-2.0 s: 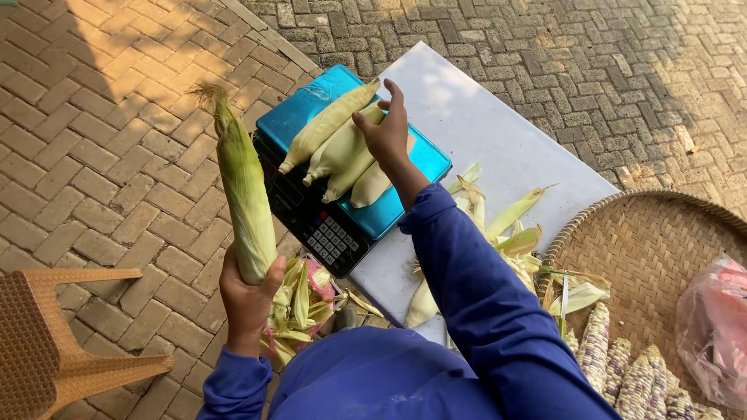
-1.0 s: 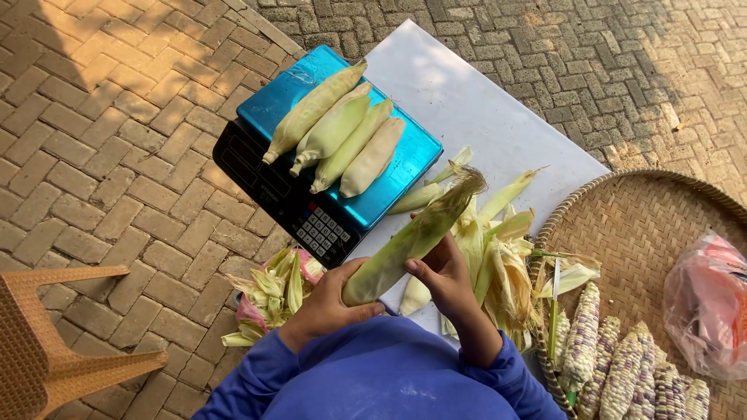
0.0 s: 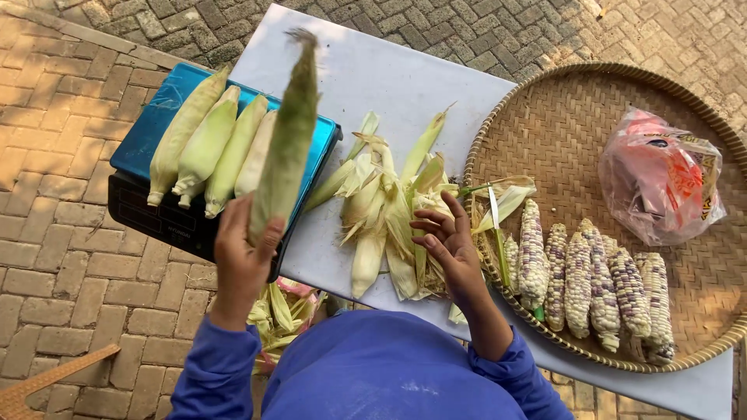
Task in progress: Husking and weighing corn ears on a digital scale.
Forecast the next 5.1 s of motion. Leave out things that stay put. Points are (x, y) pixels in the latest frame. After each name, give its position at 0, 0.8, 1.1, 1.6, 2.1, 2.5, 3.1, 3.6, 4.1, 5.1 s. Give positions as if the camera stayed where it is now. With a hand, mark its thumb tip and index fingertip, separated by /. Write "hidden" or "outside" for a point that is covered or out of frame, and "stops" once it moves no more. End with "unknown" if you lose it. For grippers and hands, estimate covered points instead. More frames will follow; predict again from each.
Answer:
large green unhusked corn ear: (286, 146) (248, 134) (252, 133) (295, 154) hidden hidden hidden hidden hidden hidden
pink printed plastic bag: (659, 175) (659, 175) (659, 175) (659, 175) (654, 176) (655, 181) (698, 192) stops
bunch of husked purple-white corn cobs: (595, 280) (595, 280) (595, 280) (595, 280) (595, 280) (595, 280) (599, 279) (623, 288) (623, 288) (601, 288)
left hand: (283, 220)/(262, 192) (245, 185)/(220, 154) (253, 184)/(216, 148) (433, 247)/(445, 231) (527, 325)/(555, 318) (508, 317)/(522, 302) (537, 278)/(545, 244) (578, 299)/(588, 259) (585, 278)/(568, 248) (549, 277)/(518, 239)
right hand: (426, 238)/(443, 193) (438, 257)/(442, 218) (451, 262)/(455, 222) (576, 288)/(563, 290) (628, 193)/(632, 194) (646, 214)/(662, 217) (634, 304)/(665, 282) (645, 312)/(657, 282) (632, 310)/(656, 283) (652, 314)/(661, 282)

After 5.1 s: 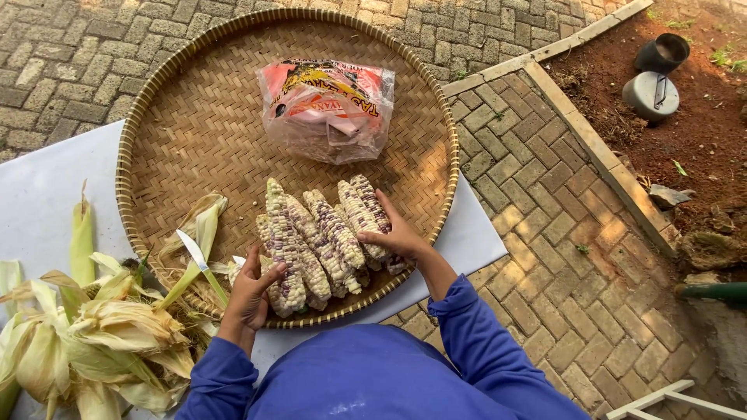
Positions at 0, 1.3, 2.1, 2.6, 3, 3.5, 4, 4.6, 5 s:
bunch of husked purple-white corn cobs: (327, 243) (335, 234) (335, 227) (347, 243) (347, 246) (344, 257) (331, 242) (325, 230) (325, 225)
left hand: (282, 269)/(258, 246) (292, 249)/(288, 235) (312, 264)/(302, 230) (319, 339)/(298, 260) (321, 343)/(278, 262) (322, 352)/(300, 271) (308, 337)/(283, 273) (299, 249)/(294, 227) (296, 232)/(291, 220)
right hand: (361, 238)/(378, 190) (376, 234)/(385, 200) (378, 253)/(386, 190) (415, 306)/(434, 186) (415, 307)/(426, 188) (424, 326)/(441, 197) (407, 309)/(424, 182) (365, 238)/(375, 185) (364, 224)/(382, 184)

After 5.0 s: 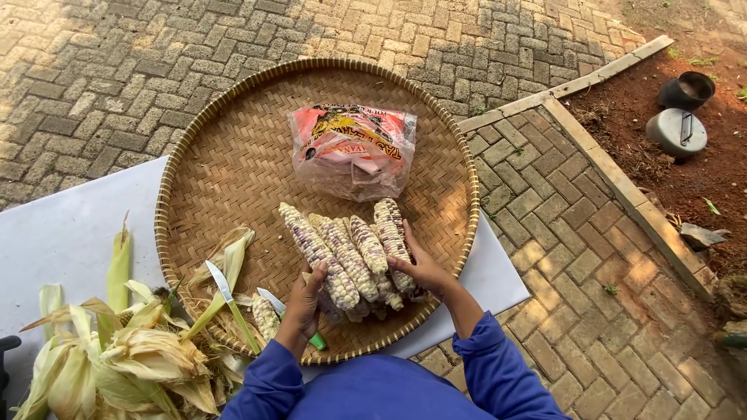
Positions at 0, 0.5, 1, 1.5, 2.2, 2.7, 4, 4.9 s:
bunch of husked purple-white corn cobs: (350, 259) (349, 263) (342, 269) (342, 269) (342, 269) (343, 266) (346, 265) (334, 266)
left hand: (323, 266)/(317, 252) (315, 272)/(265, 260) (294, 286)/(279, 261) (285, 324)/(250, 293) (272, 321)/(258, 278) (306, 273)/(272, 253) (297, 263)/(306, 254) (264, 269)/(291, 257)
right hand: (388, 260)/(406, 220) (391, 263)/(413, 222) (381, 287)/(381, 258) (393, 274)/(388, 256) (405, 257)/(418, 232) (391, 253)/(398, 235) (407, 259)/(392, 255) (401, 258)/(368, 251)

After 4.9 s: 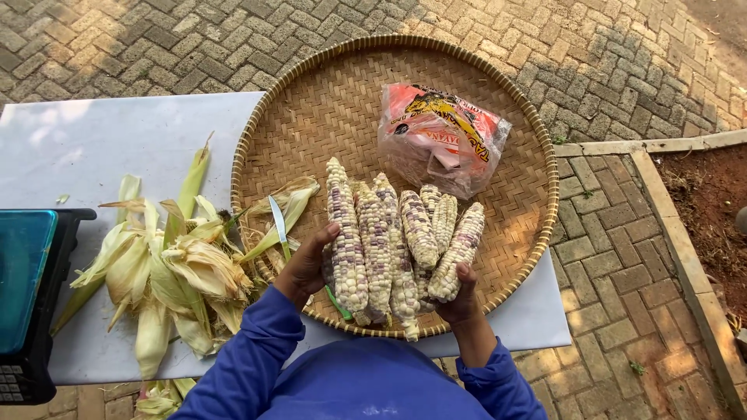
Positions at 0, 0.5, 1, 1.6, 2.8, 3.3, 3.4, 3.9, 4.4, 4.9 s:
bunch of husked purple-white corn cobs: (397, 247) (400, 270) (401, 276) (403, 268) (402, 251) stops
small pale husked corn cob: hidden hidden hidden hidden hidden hidden hidden (310, 279) (310, 279) (297, 268)
left hand: (334, 228)/(356, 225) (275, 266)/(319, 220) (271, 269)/(313, 227) (285, 256)/(332, 244) (375, 235)/(352, 215) (352, 219)/(330, 215) (349, 217)/(317, 204) (317, 228)/(302, 206) (180, 261)/(173, 250) (98, 289)/(120, 286)
right hand: (464, 261)/(427, 243) (531, 320)/(485, 245) (543, 324)/(493, 250) (523, 318)/(481, 244) (428, 267)/(446, 241) (439, 254)/(465, 221) (440, 254)/(460, 222) (472, 252)/(480, 230) (447, 255)/(449, 253) (298, 286)/(297, 257)

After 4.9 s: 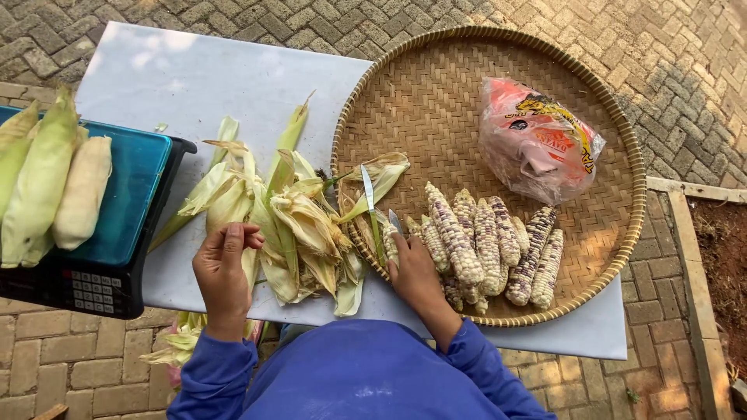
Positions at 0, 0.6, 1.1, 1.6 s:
small pale husked corn cob: (390, 245) (525, 253) (496, 273) (496, 273)
left hand: (237, 228)/(252, 229) (261, 262)/(270, 248) outside (127, 265)/(130, 249)
right hand: (387, 262)/(392, 234) (517, 263)/(539, 250) (252, 225)/(248, 191) (232, 232)/(211, 207)

